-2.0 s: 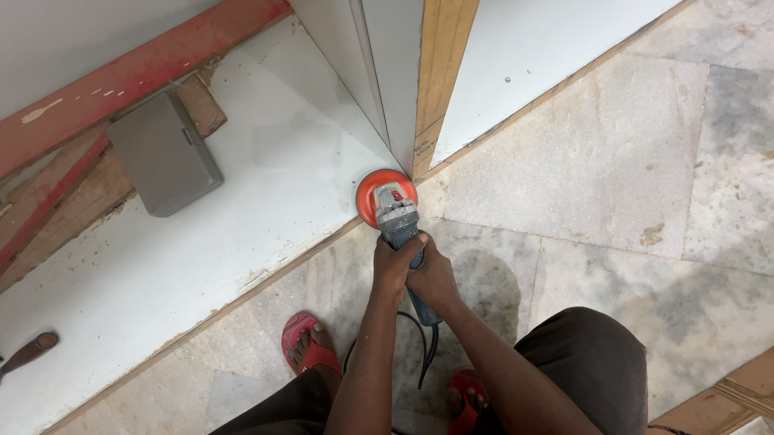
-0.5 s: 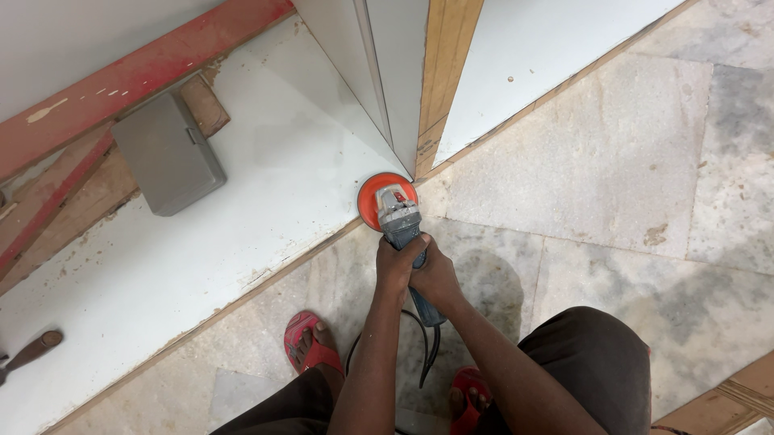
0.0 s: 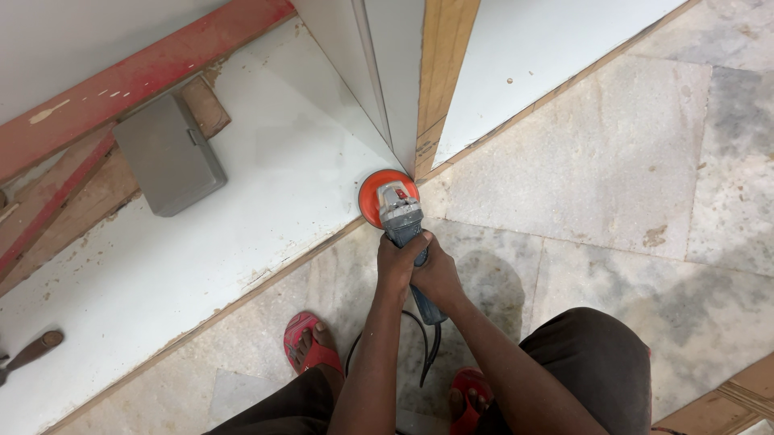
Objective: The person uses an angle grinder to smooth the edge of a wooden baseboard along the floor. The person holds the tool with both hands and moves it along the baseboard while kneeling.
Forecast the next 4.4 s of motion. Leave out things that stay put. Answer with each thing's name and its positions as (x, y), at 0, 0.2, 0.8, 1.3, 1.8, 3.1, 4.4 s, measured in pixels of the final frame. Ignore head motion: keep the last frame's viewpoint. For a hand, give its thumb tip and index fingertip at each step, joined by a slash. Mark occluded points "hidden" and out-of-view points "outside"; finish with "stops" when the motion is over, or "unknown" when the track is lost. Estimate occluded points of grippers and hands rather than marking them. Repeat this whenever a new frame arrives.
angle grinder with orange disc: (403, 226) (401, 227) (387, 232) (384, 232) (390, 233) (381, 235) (374, 250)
left hand: (426, 235)/(421, 232) (427, 234)/(422, 231) (410, 239)/(407, 237) (406, 240)/(404, 237) (412, 240)/(410, 238) (402, 241)/(400, 238) (395, 256)/(392, 253)
right hand: (402, 266)/(418, 239) (402, 267)/(419, 243) (390, 273)/(405, 245) (386, 271)/(399, 242) (390, 270)/(405, 246) (382, 272)/(397, 245) (379, 287)/(390, 257)

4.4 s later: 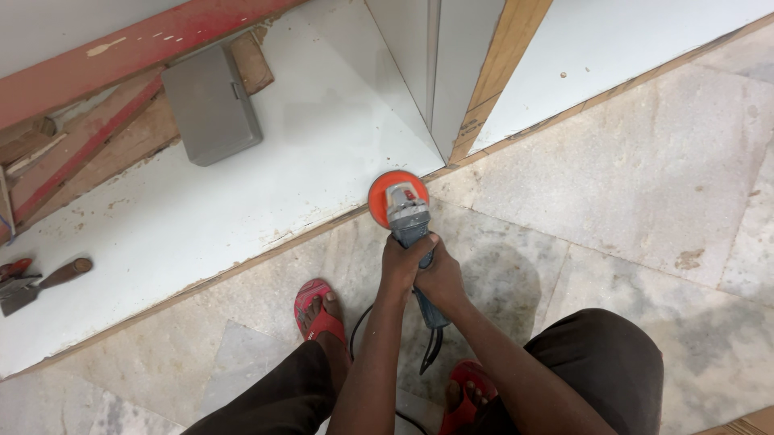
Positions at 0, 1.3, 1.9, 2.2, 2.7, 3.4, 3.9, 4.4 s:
angle grinder with orange disc: (410, 228) (399, 235) (432, 214) (432, 213) (431, 213) (429, 212) (433, 211) (413, 215)
left hand: (432, 238)/(428, 235) (422, 243)/(420, 240) (454, 224)/(449, 222) (453, 222)/(448, 219) (453, 222)/(449, 220) (451, 221)/(447, 219) (455, 222)/(450, 220) (436, 223)/(434, 224)
right hand: (409, 266)/(424, 239) (398, 273)/(416, 244) (420, 251)/(439, 234) (420, 249)/(439, 232) (421, 248)/(438, 230) (421, 250)/(437, 229) (424, 250)/(441, 231) (407, 252)/(424, 230)

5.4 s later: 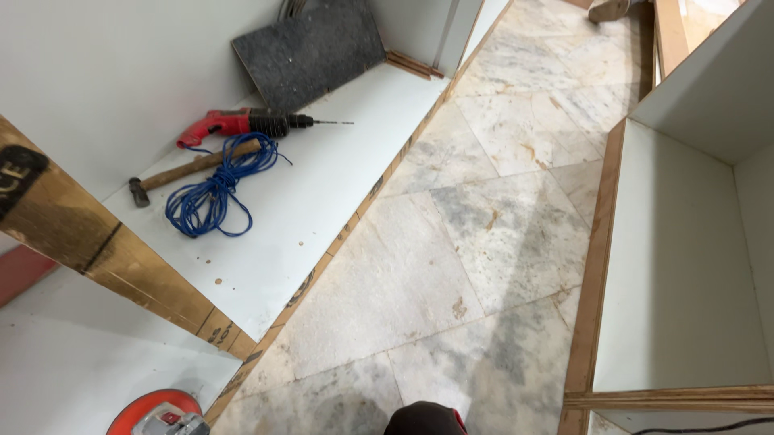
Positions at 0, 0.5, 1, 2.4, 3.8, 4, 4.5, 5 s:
angle grinder with orange disc: (175, 425) outside outside outside outside outside outside outside
right hand: outside/(247, 402) outside/(232, 403) outside outside outside outside outside outside

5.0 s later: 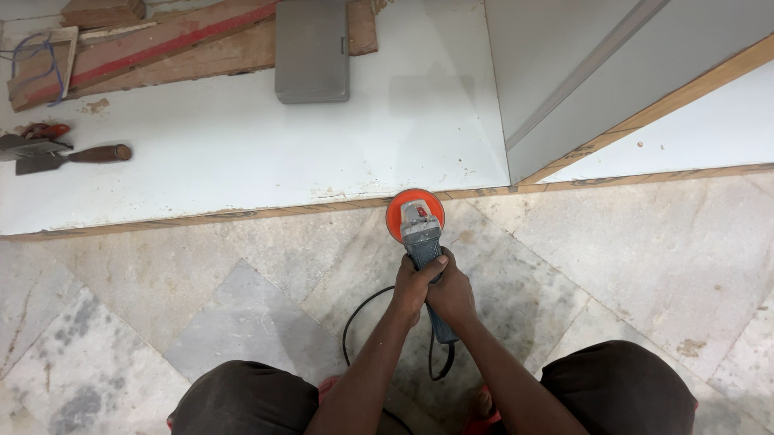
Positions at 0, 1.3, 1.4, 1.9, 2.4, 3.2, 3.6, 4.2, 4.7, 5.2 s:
angle grinder with orange disc: (422, 243) (467, 243) (471, 243) (481, 243) (417, 248) (441, 245) (438, 248) (460, 242) (489, 239) (489, 238)
left hand: (442, 258)/(433, 254) (488, 260)/(472, 254) (491, 260)/(477, 254) (501, 261)/(483, 254) (439, 262)/(427, 257) (463, 262)/(450, 256) (461, 262)/(448, 256) (481, 258)/(464, 253) (508, 256)/(488, 252) (508, 257)/(489, 250)
right hand: (420, 278)/(438, 248) (459, 275)/(479, 254) (462, 275)/(482, 254) (470, 274)/(490, 252) (416, 280)/(431, 254) (436, 277)/(454, 253) (439, 279)/(455, 251) (453, 273)/(471, 251) (477, 269)/(494, 256) (478, 270)/(498, 248)

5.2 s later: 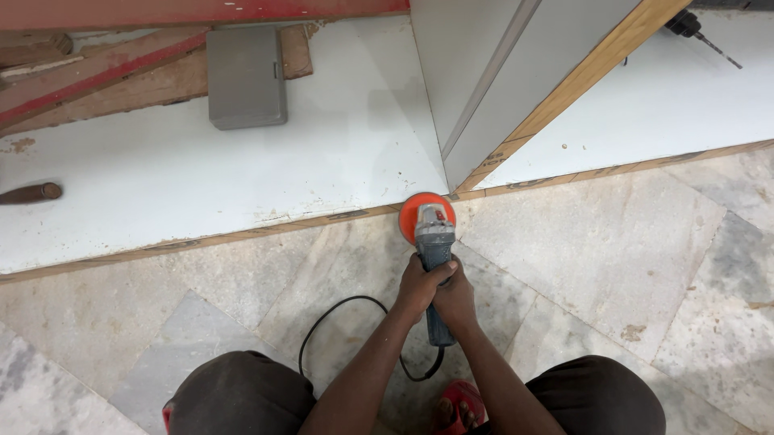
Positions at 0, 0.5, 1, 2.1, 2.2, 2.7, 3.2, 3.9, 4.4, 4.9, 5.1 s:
angle grinder with orange disc: (434, 247) (429, 247) (381, 254) (364, 257) (350, 258) (269, 261) (276, 259) (306, 258) (336, 255) (358, 255) (367, 254)
left hand: (451, 264)/(435, 258) (448, 263)/(432, 258) (401, 268)/(390, 265) (381, 271)/(371, 267) (366, 272)/(358, 268) (286, 271)/(285, 268) (291, 270)/(291, 268) (322, 270)/(321, 268) (350, 268)/(347, 266) (374, 268)/(366, 266) (383, 268)/(376, 264)
right hand: (426, 278)/(444, 255) (421, 278)/(439, 257) (379, 286)/(394, 262) (361, 290)/(380, 263) (347, 292)/(366, 263) (269, 293)/(291, 260) (275, 293)/(297, 262) (306, 294)/(326, 260) (333, 291)/(353, 260) (354, 289)/(375, 260) (363, 287)/(383, 260)

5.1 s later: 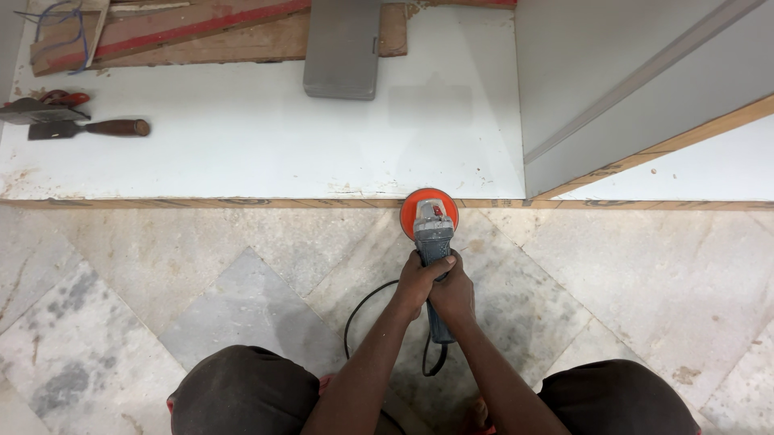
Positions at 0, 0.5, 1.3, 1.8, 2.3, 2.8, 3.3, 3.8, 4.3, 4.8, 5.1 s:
angle grinder with orange disc: (433, 243) (464, 242) (480, 250) (460, 247) (486, 249) (506, 247) (507, 260) (504, 240) (509, 238) (485, 243) (444, 239)
left hand: (450, 258)/(437, 254) (481, 259)/(466, 255) (499, 270)/(482, 261) (482, 264)/(468, 259) (507, 266)/(487, 261) (527, 265)/(506, 261) (526, 281)/(506, 272) (523, 261)/(501, 253) (527, 260)/(503, 254) (506, 260)/(483, 256) (466, 258)/(448, 252)
right hand: (425, 274)/(446, 251) (453, 273)/(475, 254) (472, 282)/(493, 256) (456, 278)/(474, 256) (476, 280)/(495, 260) (494, 277)/(510, 264) (491, 289)/(511, 272) (489, 269)/(508, 252) (494, 267)/(508, 254) (473, 272)/(490, 254) (438, 274)/(457, 246)

